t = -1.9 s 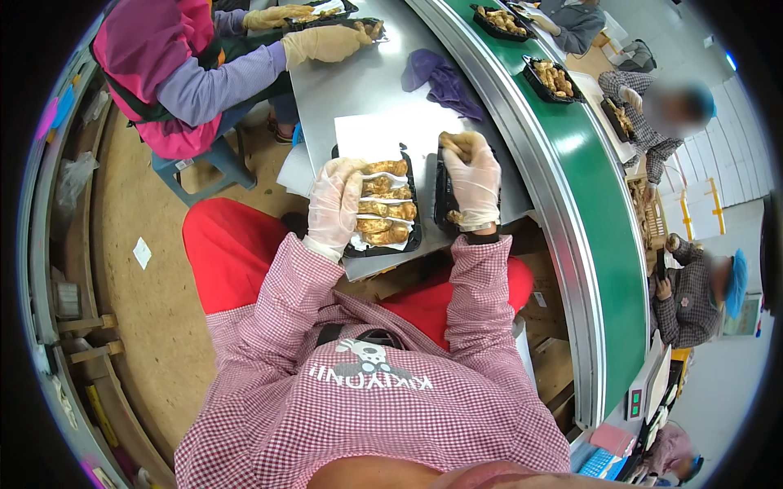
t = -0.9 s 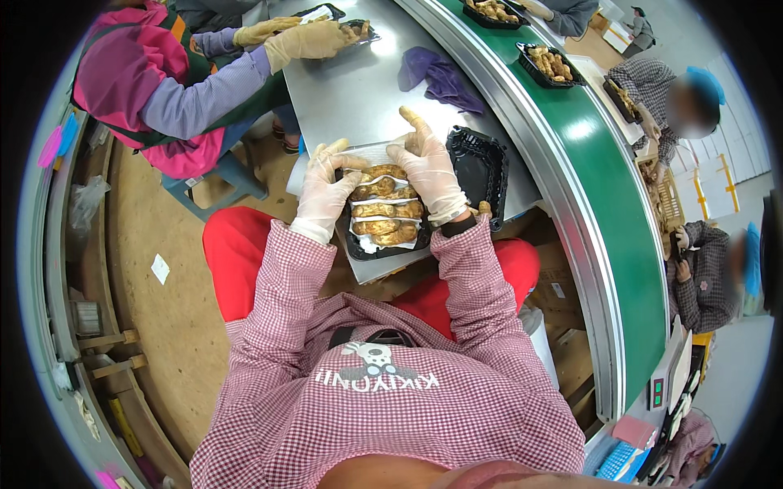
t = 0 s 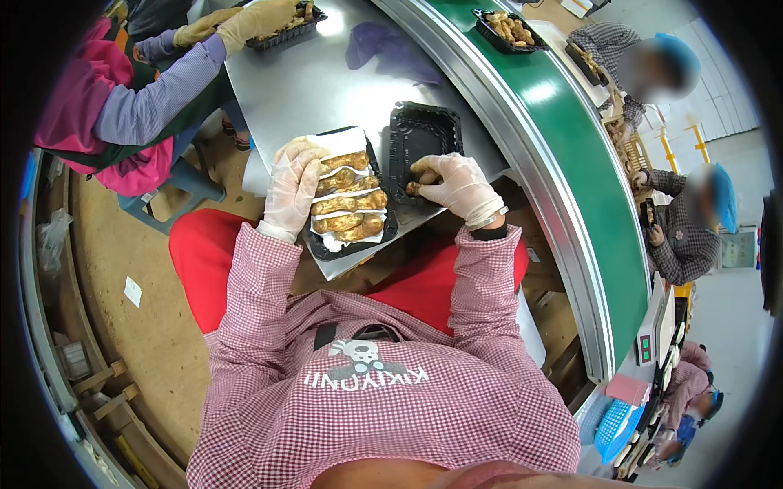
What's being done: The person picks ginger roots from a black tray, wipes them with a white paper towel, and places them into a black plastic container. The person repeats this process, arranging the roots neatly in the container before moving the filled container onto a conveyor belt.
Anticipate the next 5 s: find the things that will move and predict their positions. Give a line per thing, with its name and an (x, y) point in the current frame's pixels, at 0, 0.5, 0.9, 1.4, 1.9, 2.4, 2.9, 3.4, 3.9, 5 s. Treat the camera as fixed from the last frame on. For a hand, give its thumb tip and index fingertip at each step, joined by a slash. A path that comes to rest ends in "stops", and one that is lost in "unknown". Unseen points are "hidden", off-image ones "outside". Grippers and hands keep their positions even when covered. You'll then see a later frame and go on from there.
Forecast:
black tray of ginger in neat rows: (349, 198) (351, 195) (354, 191) (356, 193) (353, 202) (330, 205) (318, 194) (336, 199) (340, 199) (359, 8)
empty black plastic tray: (425, 152) (425, 152) (415, 144) (407, 146) (414, 142) stops
small ginger root: (422, 182) (338, 145) (346, 145) (346, 145) hidden hidden hidden hidden hidden hidden
pleated white paper liner: (340, 149) (340, 156) (341, 153) (346, 152) (337, 161) (320, 186) (316, 156) (346, 171) hidden outside
left hand: (316, 164)/(324, 154) (322, 168)/(324, 156) (324, 169)/(319, 154) (314, 160)/(312, 147) (316, 162)/(307, 150) (298, 161)/(295, 156) (269, 151)/(260, 130) (344, 154)/(338, 125) (340, 162)/(335, 128) (292, 155)/(284, 140)
right hand: (420, 190)/(417, 171) (359, 145)/(363, 138) (390, 130)/(394, 127) (413, 139)/(422, 125) (320, 145)/(325, 135) (300, 155)/(300, 127) (326, 99)/(320, 77) (410, 101)/(392, 83) (338, 129)/(344, 99) (395, 39)/(389, 39)

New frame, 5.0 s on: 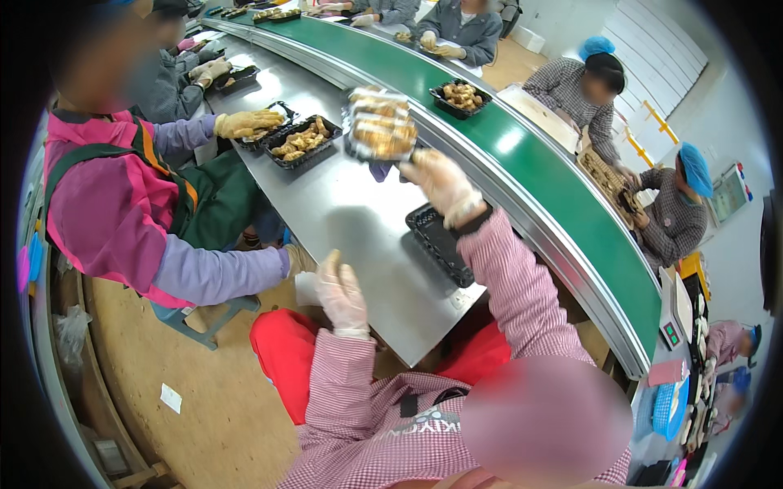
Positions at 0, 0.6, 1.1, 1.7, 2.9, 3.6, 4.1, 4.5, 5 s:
black tray of ginger in neat rows: (379, 126) (421, 74) stops
empty black plastic tray: (443, 242) (443, 242) (443, 242) (305, 291) (387, 263) stops
black tray of loose ginger: (461, 98) (467, 101) (485, 141) (480, 258) (492, 260) stops
white paper towel sheet: hidden hidden hidden hidden (538, 392) (536, 394) (553, 374) (559, 346) (442, 352)
left hand: (348, 267)/(337, 253) (374, 284)/(359, 266) (385, 272)/(371, 251) (328, 329)/(317, 322) (346, 315)/(344, 290) (356, 304)/(351, 286) (476, 343)/(490, 336) (520, 377)/(517, 318) (411, 360)/(416, 322)
right hand: (414, 152)/(408, 151) (445, 107)/(449, 107) (489, 172)/(491, 164) (481, 303)/(486, 293) (534, 378)/(536, 377) (538, 372)/(536, 370) (565, 362)/(564, 354) (559, 347)/(556, 327) (400, 366)/(392, 343)

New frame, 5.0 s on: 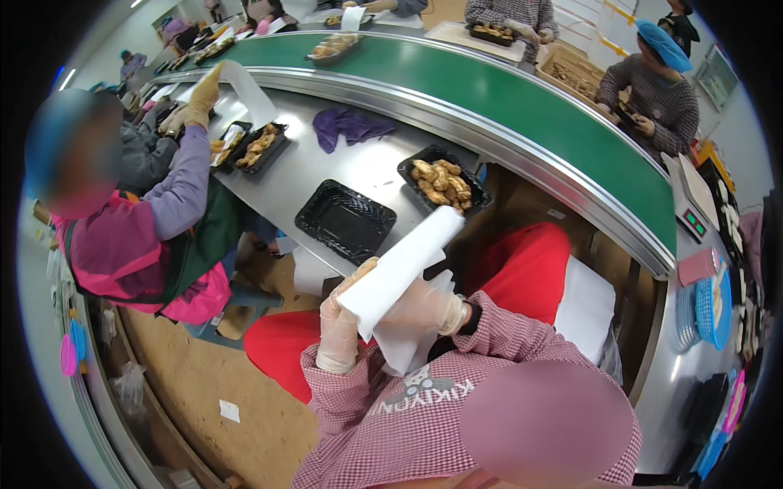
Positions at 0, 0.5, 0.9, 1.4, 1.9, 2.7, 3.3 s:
white paper towel sheet: (401, 284) (381, 281) (379, 296) (373, 315) (373, 293) (462, 292) (464, 298)
left hand: (363, 296)/(368, 261) (351, 305)/(349, 284) (346, 318)/(339, 304) (342, 320)/(341, 312) (338, 268)/(340, 246) (440, 252)/(449, 239) (440, 235)/(415, 194)
right hand: (363, 307)/(353, 287) (431, 246)/(445, 186) (424, 268)/(424, 215) (403, 282)/(394, 221) (355, 298)/(347, 245) (487, 239)/(489, 210) (431, 248)/(436, 206)

